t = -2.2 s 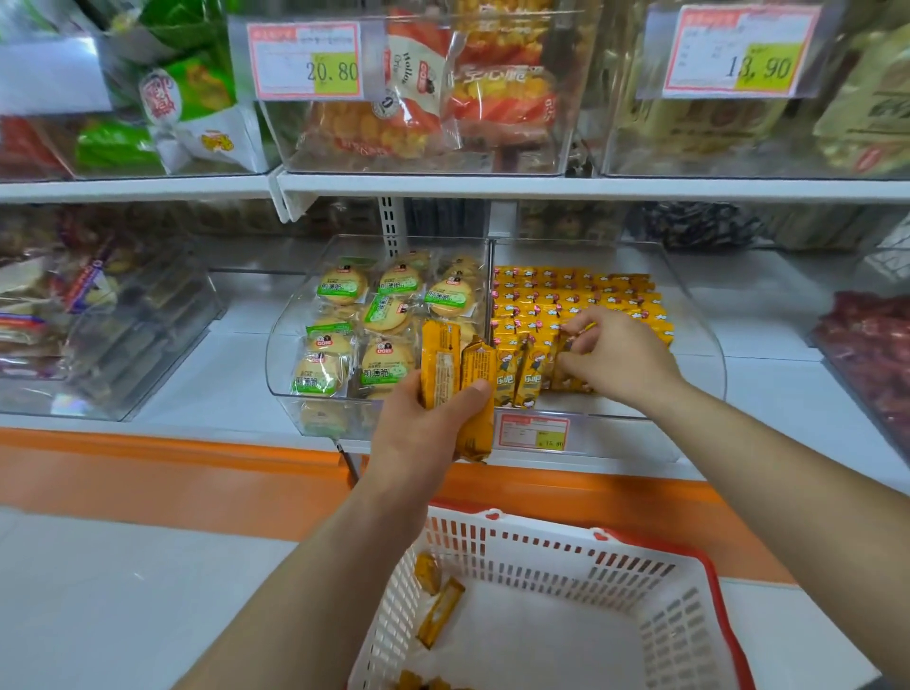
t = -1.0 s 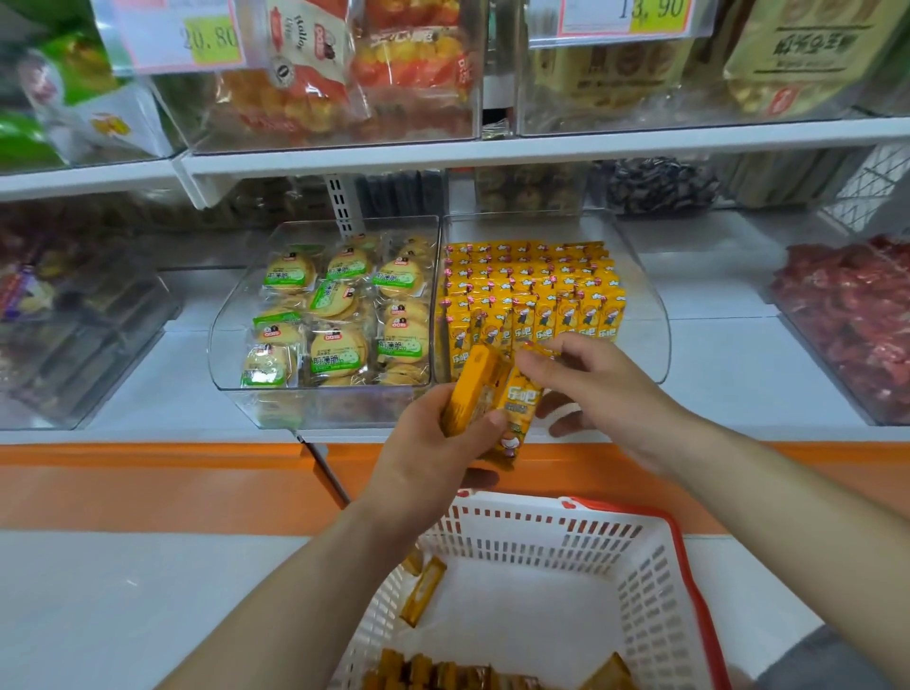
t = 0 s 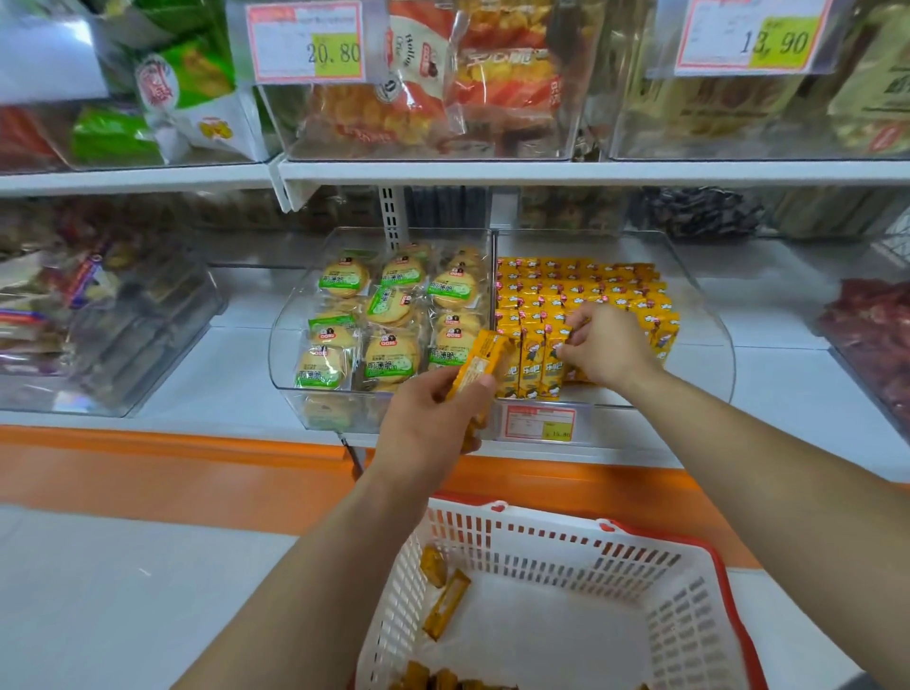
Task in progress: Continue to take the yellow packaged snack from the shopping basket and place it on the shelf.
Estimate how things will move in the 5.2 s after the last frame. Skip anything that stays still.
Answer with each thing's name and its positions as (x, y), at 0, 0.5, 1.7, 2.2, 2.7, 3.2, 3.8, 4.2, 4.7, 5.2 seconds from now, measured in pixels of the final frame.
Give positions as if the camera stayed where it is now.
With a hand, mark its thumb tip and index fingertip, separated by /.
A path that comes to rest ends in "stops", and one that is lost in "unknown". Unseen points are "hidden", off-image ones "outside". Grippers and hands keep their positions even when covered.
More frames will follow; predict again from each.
yellow snack bar: (481, 373) (545, 384) (598, 400) (581, 352) (588, 360) (610, 393) stops
yellow snack bar: (445, 605) (445, 605) (445, 605) (445, 605) (445, 605) (452, 594) (459, 584) (485, 649) (511, 681) (500, 661)
left hand: (484, 367)/(493, 379) (512, 370)/(548, 394) (578, 380)/(547, 356) (531, 398)/(485, 369) (531, 384)/(487, 342) (483, 597)/(468, 567) (471, 609)/(446, 571) (503, 640)/(493, 628) outside/(506, 682) outside/(493, 670)
right hand: (553, 350)/(565, 333) (586, 364)/(568, 322) (601, 358)/(604, 335) (580, 340)/(586, 320) (586, 349)/(598, 314) (549, 605)/(550, 587) outside outside outside/(553, 674) (571, 689)/(568, 676)

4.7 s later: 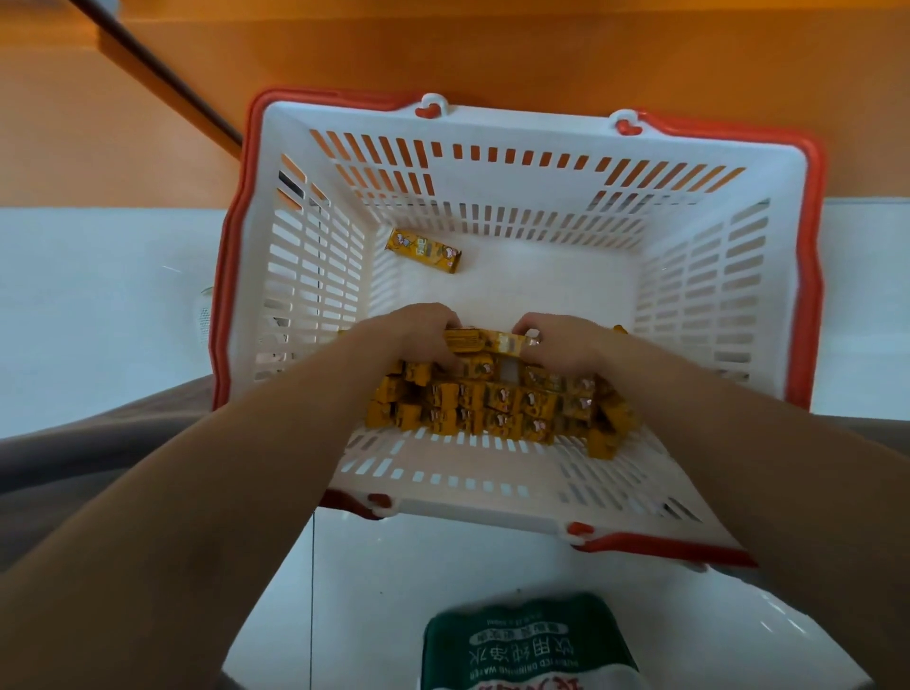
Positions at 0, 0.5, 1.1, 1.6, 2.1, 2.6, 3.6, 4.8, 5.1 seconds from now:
yellow snack bar: (464, 340) (450, 325) (439, 302) (438, 271) outside hidden hidden hidden hidden
yellow snack bar: hidden (476, 345) (452, 322) (457, 292) (413, 92) hidden hidden hidden hidden
yellow snack bar: (509, 343) (522, 347) (511, 364) (523, 305) (701, 21) hidden hidden hidden hidden
yellow snack bar: hidden (547, 378) (548, 379) (550, 339) (650, 196) outside hidden hidden hidden
left hand: (463, 367)/(459, 341) (457, 350)/(443, 333) (454, 319)/(437, 304) (463, 284)/(439, 271) (417, 79)/(428, 59) unknown
right hand: (518, 346)/(513, 331) (529, 344)/(528, 332) (512, 368)/(532, 363) (526, 302)/(534, 320) (747, 6)/(591, 109) unknown

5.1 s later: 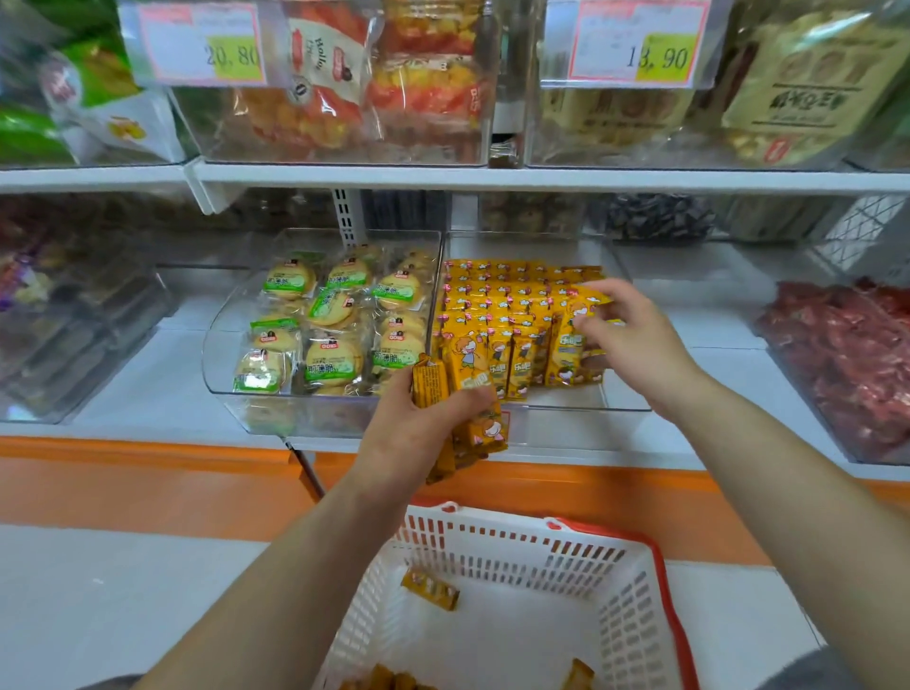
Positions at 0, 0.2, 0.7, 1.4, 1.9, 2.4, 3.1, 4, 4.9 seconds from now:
yellow snack bar: (432, 405) (436, 403) (436, 410) (440, 413) (446, 421) (455, 433) (464, 435) (445, 423) (458, 443)
yellow snack bar: (461, 405) (463, 403) (465, 414) (477, 406) (482, 418) (493, 425) (504, 423) (515, 440) (597, 353)
yellow snack bar: (569, 339) (560, 346) (545, 363) (549, 361) stops
yellow snack bar: (479, 394) (479, 389) (479, 396) (532, 368) (589, 344) (571, 363) (583, 361) stops
left hand: (494, 394)/(463, 375) (496, 392)/(462, 368) (495, 402)/(460, 379) (506, 403)/(471, 380) (496, 422)/(470, 395) (508, 428)/(482, 403) (528, 437)/(488, 403) (497, 413)/(488, 394) (480, 431)/(486, 411)
right hand: (574, 317)/(575, 285) (556, 334)/(560, 311) (544, 348)/(547, 327) (533, 338)/(536, 324) (585, 337)/(581, 305) (568, 341)/(574, 329) (540, 333)/(537, 313) (506, 435)/(493, 369) (596, 347)/(591, 327)

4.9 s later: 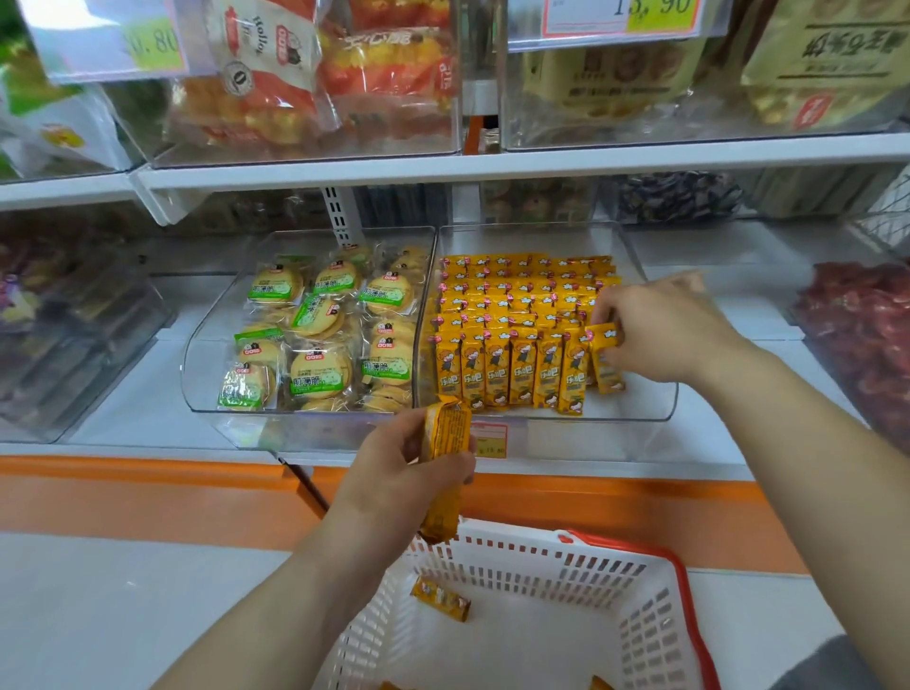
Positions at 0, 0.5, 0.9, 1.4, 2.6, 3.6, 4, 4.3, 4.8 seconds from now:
yellow snack bar: (444, 467) (445, 467) (455, 466) (518, 448) (628, 336) (615, 341) (619, 342) (627, 352) (627, 352)
left hand: (468, 451)/(473, 430) (464, 454)/(459, 422) (476, 451)/(464, 420) (561, 475)/(534, 429) (570, 369)/(569, 360) (599, 371)/(584, 323) (602, 373)/(587, 312) (585, 395)/(619, 298) (623, 378)/(624, 278)
right hand: (603, 348)/(597, 326) (599, 349)/(595, 332) (608, 333)/(603, 302) (532, 418)/(522, 422) (632, 321)/(646, 289) (631, 325)/(611, 308) (615, 336)/(610, 293) (630, 404)/(674, 299) (629, 400)/(659, 300)

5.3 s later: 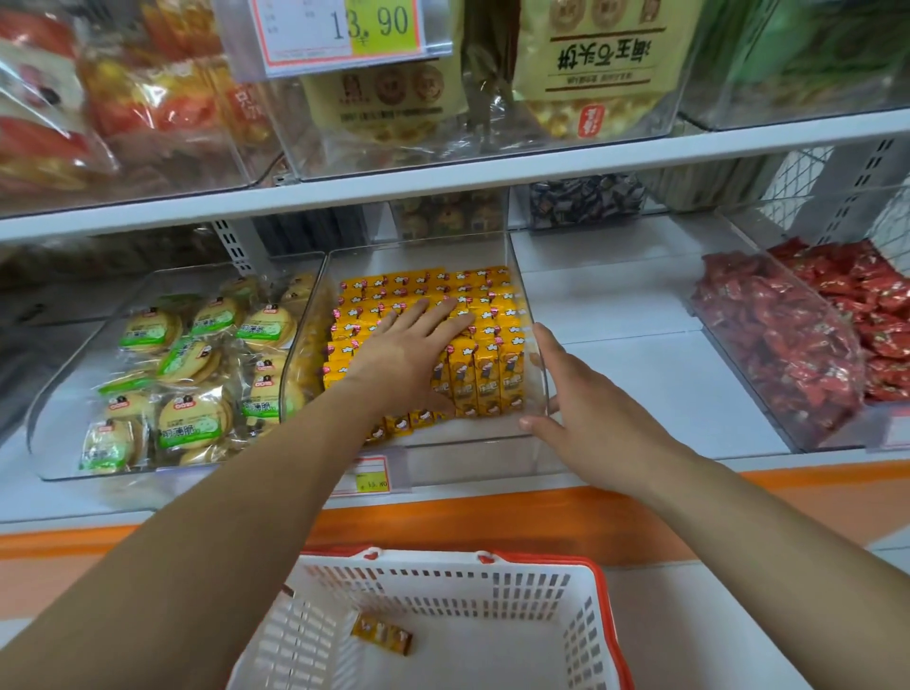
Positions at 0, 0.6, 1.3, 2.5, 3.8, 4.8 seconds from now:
yellow snack bar: (381, 633) (381, 633) (393, 638) outside (386, 647) (269, 522)
yellow snack bar: hidden hidden hidden outside outside (327, 585)
yellow snack bar: outside outside hidden outside (444, 680) (344, 551)
yellow snack bar: hidden hidden hidden outside outside (420, 633)
left hand: (455, 410)/(469, 305) (420, 557)/(418, 524) (393, 662)/(390, 600) outside (403, 688)/(392, 656) (335, 537)/(337, 486)
right hand: (511, 414)/(529, 317) (455, 525)/(454, 473) outside/(528, 666) outside (436, 675)/outside (324, 540)/(337, 517)

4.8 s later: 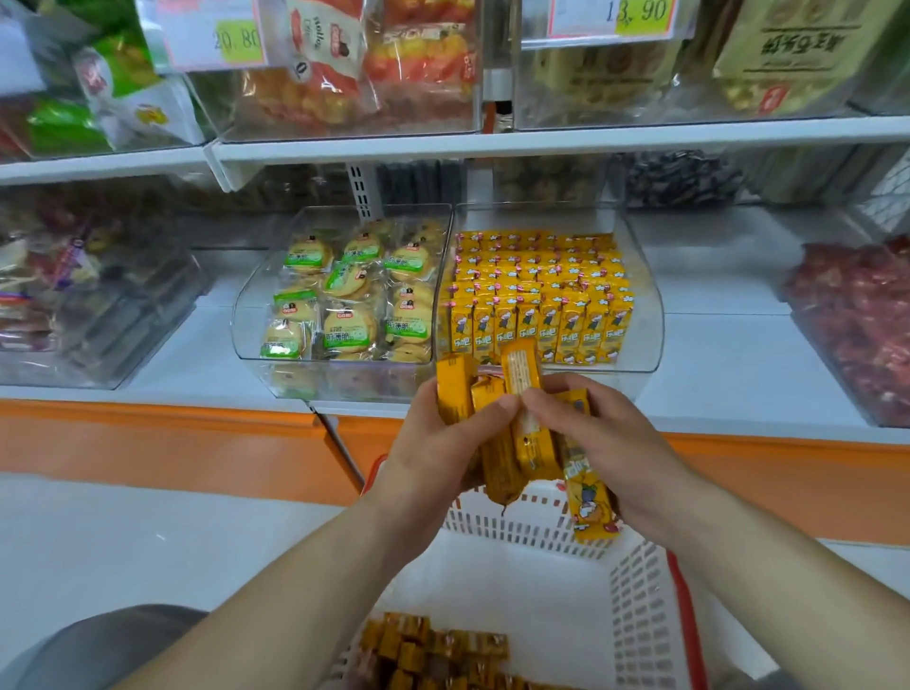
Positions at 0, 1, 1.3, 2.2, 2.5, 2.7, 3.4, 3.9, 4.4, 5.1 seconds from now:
yellow snack bar: (455, 391) (392, 372) (365, 363) (305, 339) (309, 337) (310, 340) (331, 335) (383, 345) (411, 355) (404, 350)
yellow snack bar: (496, 441) (433, 414) (407, 407) (353, 376) (356, 375) (357, 381) (374, 374) (423, 389) (450, 399) (443, 392)
yellow snack bar: (529, 408) (467, 379) (442, 370) (381, 339) (384, 339) (385, 342) (401, 338) (453, 354) (483, 355) (517, 333)
yellow snack bar: (583, 469) (525, 408) (552, 411) (463, 331) (462, 326) (463, 332) (463, 332) hidden hidden hidden
left hand: (517, 402)/(497, 378) (465, 396)/(436, 366) (438, 387)/(409, 358) (379, 348)/(350, 327) (380, 346)/(353, 325) (382, 350)/(353, 331) (397, 346)/(367, 326) (455, 366)/(418, 335) (484, 375)/(446, 346) (474, 365)/(438, 344)
right hand: (529, 391)/(515, 390) (531, 379)/(516, 362) (535, 353)/(511, 368) (453, 335)/(455, 303) (447, 351)/(453, 294) (448, 367)/(452, 273) (449, 361)/(456, 270) (450, 332)/(445, 295) (481, 328)/(480, 316) (499, 339)/(495, 291)

